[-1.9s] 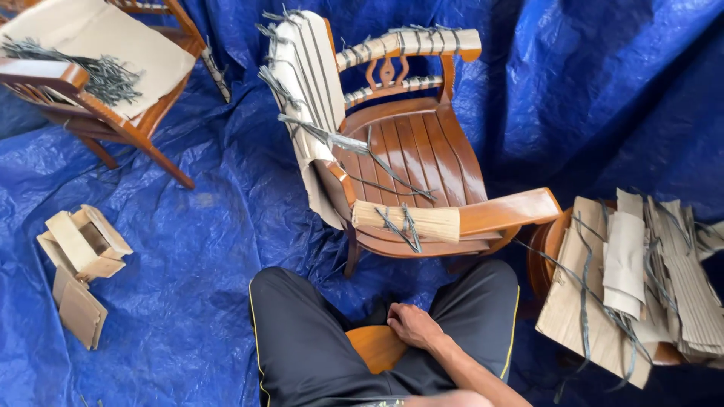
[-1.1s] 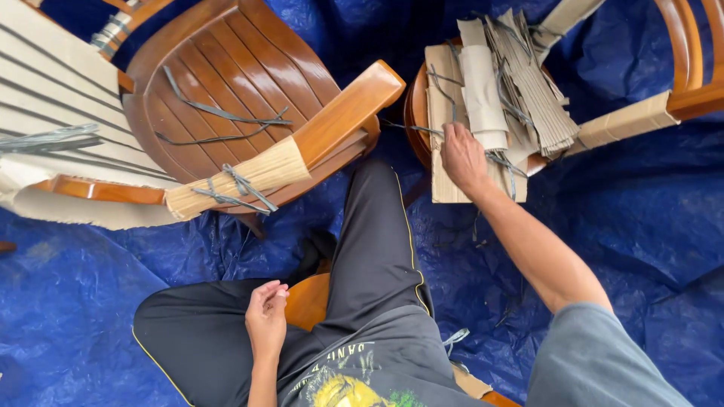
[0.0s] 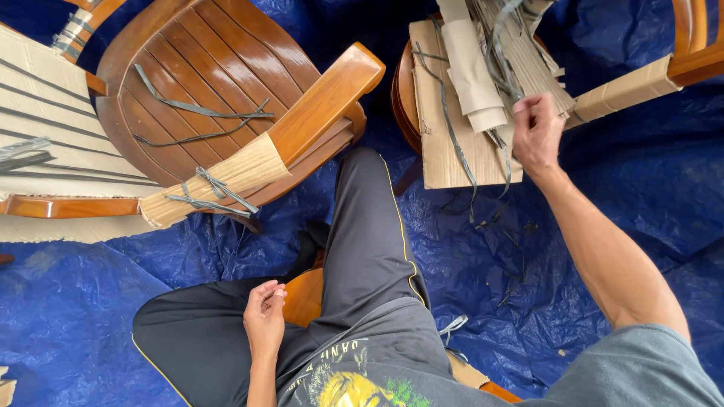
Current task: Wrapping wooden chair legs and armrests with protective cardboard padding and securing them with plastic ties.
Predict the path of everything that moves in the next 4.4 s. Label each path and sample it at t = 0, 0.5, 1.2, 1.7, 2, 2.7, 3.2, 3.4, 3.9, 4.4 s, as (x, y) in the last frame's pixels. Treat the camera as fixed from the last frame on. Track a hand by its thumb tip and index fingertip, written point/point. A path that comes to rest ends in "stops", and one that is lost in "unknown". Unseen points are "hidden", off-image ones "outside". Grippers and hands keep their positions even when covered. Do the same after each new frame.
grey plastic tie: (431, 55) (431, 55) (413, 33) (439, 24) (404, 63) (208, 286) (250, 258) (207, 253) (146, 204) (162, 190)
dark grey plastic tie: (506, 74) (567, 78) (523, 96) stops
left hand: (280, 291)/(276, 283) (285, 290)/(281, 281) (286, 285)/(283, 278) (281, 292)/(281, 287) (280, 290)/(278, 283) (211, 304)/(223, 282) (137, 271)/(104, 247) (160, 250)/(143, 222) (157, 254)/(126, 222) (145, 213)/(146, 214)
right hand: (534, 93)/(538, 98) (569, 27)/(573, 33) (430, 55)/(425, 48) (459, 43)/(452, 36) unknown

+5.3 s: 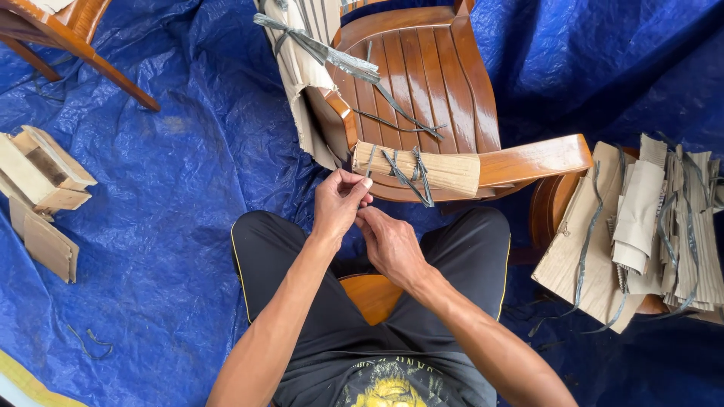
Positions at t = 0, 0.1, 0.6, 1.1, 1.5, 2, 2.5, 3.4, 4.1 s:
grey plastic tie: (369, 164) (370, 163) (353, 185) (352, 175) (356, 163) (365, 179) (368, 187) (370, 183) (369, 179)
left hand: (369, 180)/(365, 184) (369, 179)/(366, 182) (365, 178)/(362, 180) (359, 196)/(362, 198) (355, 168)/(356, 171) (364, 183)/(367, 182) (358, 184)/(362, 188) (339, 194)/(353, 201) (334, 193)/(347, 198)
right hand: (361, 224)/(360, 218) (362, 225)/(361, 218) (373, 179)/(364, 162) (374, 175)/(363, 165) (367, 183)/(368, 177) (375, 190)/(370, 183) (369, 206)/(368, 196) (387, 164)/(390, 164) (387, 178)/(381, 171)

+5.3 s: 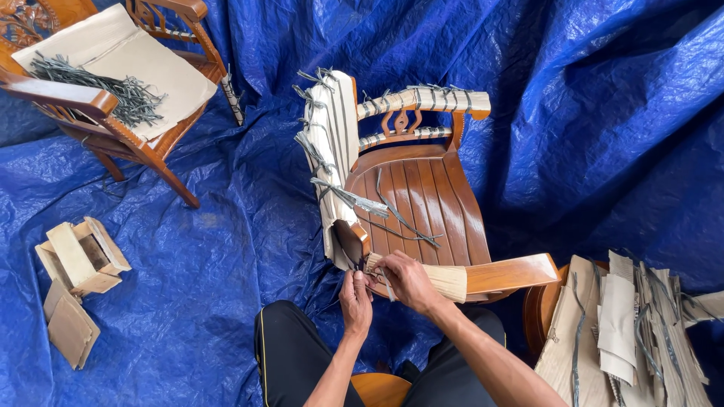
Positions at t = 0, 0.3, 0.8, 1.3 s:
left hand: (359, 272)/(369, 281) (371, 281)/(377, 283) (368, 265)/(369, 265) (371, 276)/(373, 270)

